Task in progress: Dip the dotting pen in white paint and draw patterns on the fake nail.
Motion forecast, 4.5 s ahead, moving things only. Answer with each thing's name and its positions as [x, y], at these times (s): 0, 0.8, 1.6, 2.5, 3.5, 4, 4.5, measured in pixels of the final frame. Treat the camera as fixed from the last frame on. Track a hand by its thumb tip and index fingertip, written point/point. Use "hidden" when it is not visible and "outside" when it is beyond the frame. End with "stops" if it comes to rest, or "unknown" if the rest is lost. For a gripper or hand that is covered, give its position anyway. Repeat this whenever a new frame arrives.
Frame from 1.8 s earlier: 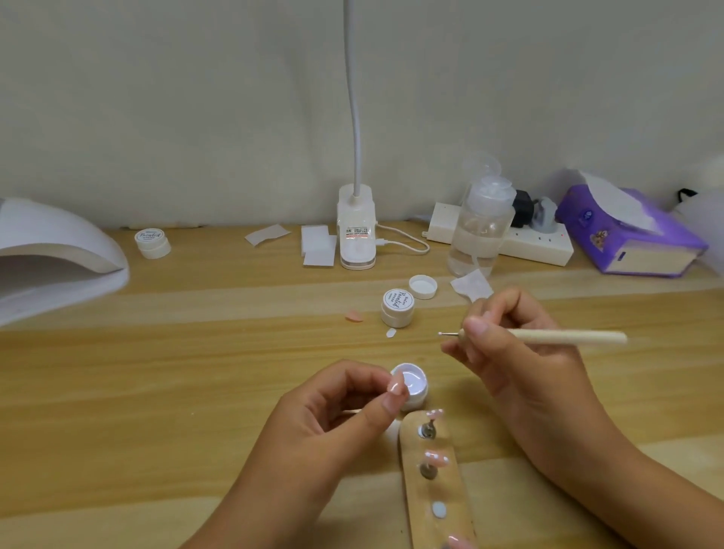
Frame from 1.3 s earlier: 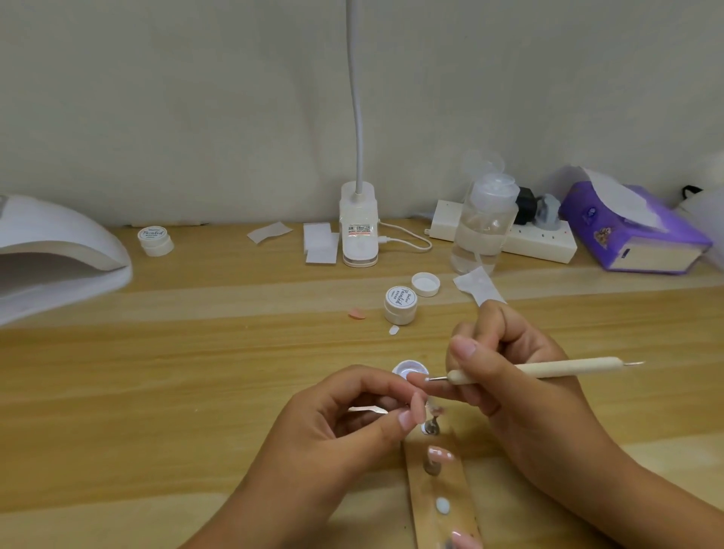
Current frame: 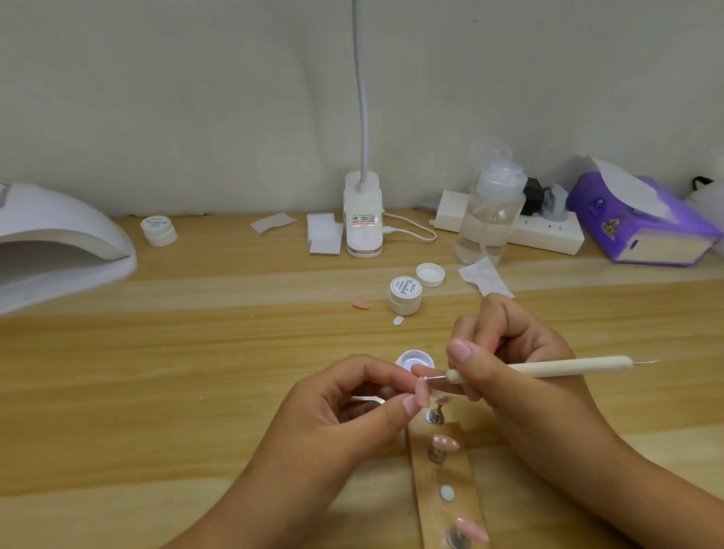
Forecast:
cream double-ended dotting pen: [540, 369] [538, 369] [540, 368] [543, 364] [459, 311] [462, 311] [562, 360]
pink fake nail on a metal holder: [422, 393] [422, 393] [422, 392] [423, 392] [381, 348] [377, 346] [414, 382]
left hand: [427, 417]/[432, 403] [429, 415]/[430, 398] [434, 416]/[431, 400] [433, 417]/[432, 401] [387, 365]/[392, 347] [385, 365]/[391, 347] [423, 406]/[419, 390]
right hand: [453, 350]/[488, 368] [452, 352]/[489, 369] [457, 352]/[488, 369] [464, 345]/[486, 366] [427, 331]/[419, 346] [424, 333]/[419, 344] [473, 341]/[494, 342]

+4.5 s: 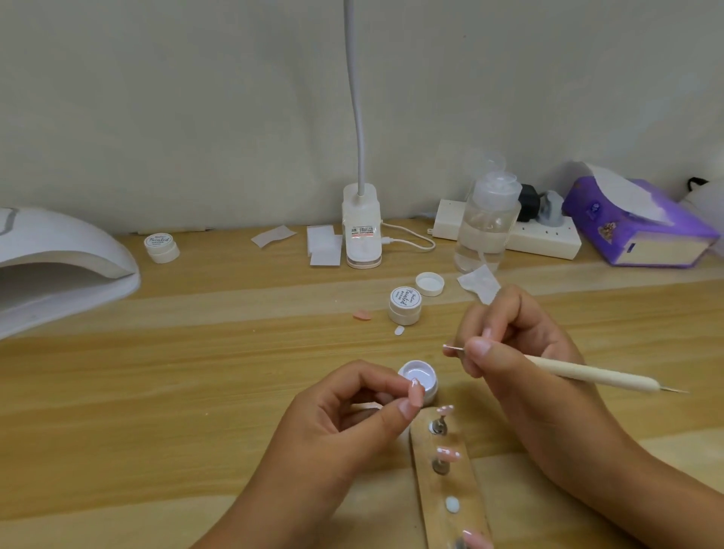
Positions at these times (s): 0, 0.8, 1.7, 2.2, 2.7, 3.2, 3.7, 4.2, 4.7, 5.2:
cream double-ended dotting pen: [560, 369] [542, 378] [540, 380] [540, 379] [542, 379] [540, 380] [539, 378] [541, 374] [537, 376] [536, 377]
pink fake nail on a metal holder: [415, 394] [423, 401] stops
left hand: [424, 419]/[420, 402] [435, 424]/[426, 411] [431, 425]/[426, 413] [433, 427]/[427, 416] [439, 434]/[428, 417] stops
right hand: [472, 352]/[493, 352] [456, 365]/[498, 386] [453, 366]/[493, 383] [454, 369]/[487, 383] [455, 367]/[492, 385] [453, 367]/[490, 383] [455, 368]/[492, 385] [453, 358]/[490, 380] [452, 364]/[488, 383] [450, 365]/[485, 382]

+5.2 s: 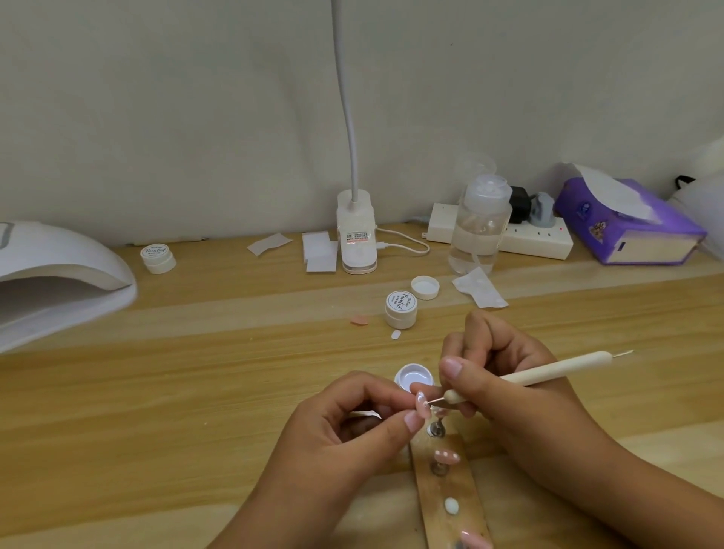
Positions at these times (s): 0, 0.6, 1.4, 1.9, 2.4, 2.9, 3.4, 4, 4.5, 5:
cream double-ended dotting pen: [528, 377] [531, 370] [467, 326] [457, 332] [500, 311] [537, 364] [527, 377] [525, 381] stops
pink fake nail on a metal holder: [422, 405] [426, 408] [382, 367] [383, 370] [389, 370] [414, 401] stops
left hand: [430, 436]/[425, 419] [430, 438]/[428, 423] [385, 390]/[392, 372] [392, 389]/[392, 377] [390, 391]/[398, 377] [421, 423]/[419, 410] [427, 425]/[420, 413] [424, 426]/[422, 415] [421, 422]/[422, 416] [420, 422]/[419, 413]
right hand: [445, 368]/[479, 384] [457, 368]/[481, 383] [432, 351]/[423, 351] [415, 358]/[420, 364] [438, 334]/[450, 335] [464, 347]/[496, 371] [446, 370]/[491, 385] [447, 370]/[485, 388] [448, 369]/[487, 386] [443, 374]/[485, 388]

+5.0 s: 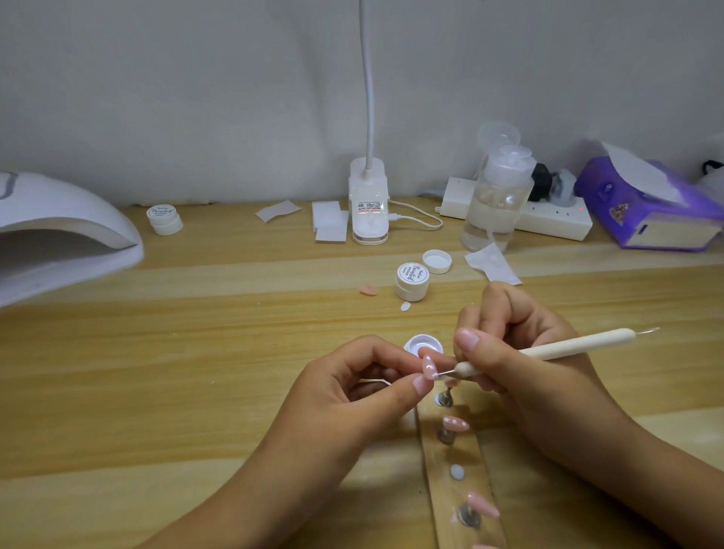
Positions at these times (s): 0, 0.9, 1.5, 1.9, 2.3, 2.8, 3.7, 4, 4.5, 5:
cream double-ended dotting pen: [545, 352] [545, 351] [544, 353] [547, 350] [544, 352] [550, 349] [569, 307] [575, 307] [502, 288] [490, 295]
pink fake nail on a metal holder: [429, 369] [429, 369] [429, 369] [431, 369] [430, 369] [432, 370] [467, 469] stops
pink fake nail on a metal holder: [481, 506] [481, 506] [481, 506] [481, 506] [481, 506] [481, 506] [481, 506] [481, 506] [479, 503] [491, 517]
left hand: [432, 388]/[430, 380] [432, 390]/[433, 383] [437, 389]/[433, 379] [433, 389]/[434, 381] [437, 391]/[432, 379] [436, 392]/[433, 383] [466, 461]/[466, 454] [469, 465]/[469, 457] [472, 503]/[479, 493] [487, 501]/[503, 497]
right hand: [460, 340]/[503, 356] [463, 340]/[502, 355] [462, 337]/[498, 353] [467, 338]/[503, 354] [462, 338]/[501, 355] [474, 328]/[500, 348] [505, 264]/[527, 295] [507, 251]/[518, 286] [455, 304]/[439, 314] [442, 316]/[444, 324]

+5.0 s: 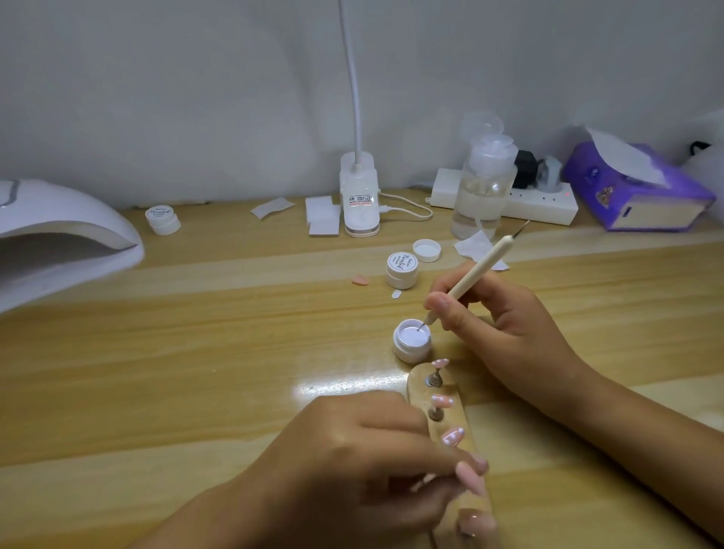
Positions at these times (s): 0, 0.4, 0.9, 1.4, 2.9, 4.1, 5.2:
cream double-ended dotting pen: [471, 277] [461, 285] [456, 288] [534, 293] [519, 319] stops
pink fake nail on a metal holder: [469, 478] [364, 299] [384, 309] [403, 331] [421, 353] stops
left hand: [467, 465]/[481, 460] [376, 332]/[377, 316] [383, 332]/[393, 312] [409, 348]/[417, 332] [423, 367]/[429, 367] stops
right hand: [426, 299]/[429, 306] [424, 307]/[422, 313] [418, 311]/[417, 316] [464, 286]/[485, 286] [438, 313]/[478, 323] stops

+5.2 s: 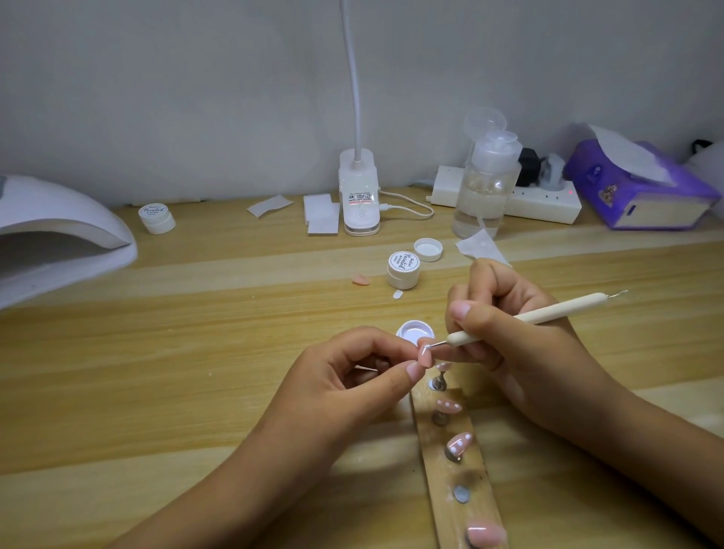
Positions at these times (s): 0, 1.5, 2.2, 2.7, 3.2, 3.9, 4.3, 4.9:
cream double-ended dotting pen: [527, 318] [466, 278] [457, 285] [516, 265] [532, 314] [528, 320] [530, 320] [539, 307]
pink fake nail on a metal holder: [425, 355] [392, 318] [393, 320] [401, 332] [421, 346] stops
left hand: [427, 368]/[428, 371] [392, 336]/[405, 330] [393, 338]/[408, 330] [408, 349]/[415, 342] [426, 361]/[429, 362] [424, 371]/[430, 368] [423, 372]/[430, 370] [422, 369]/[430, 362]
right hand: [446, 316]/[483, 323] [430, 303]/[420, 314] [422, 313]/[415, 320] [453, 288]/[471, 278] [458, 289]/[488, 318] [452, 307]/[485, 326] [454, 305]/[488, 324] [478, 274]/[478, 297]

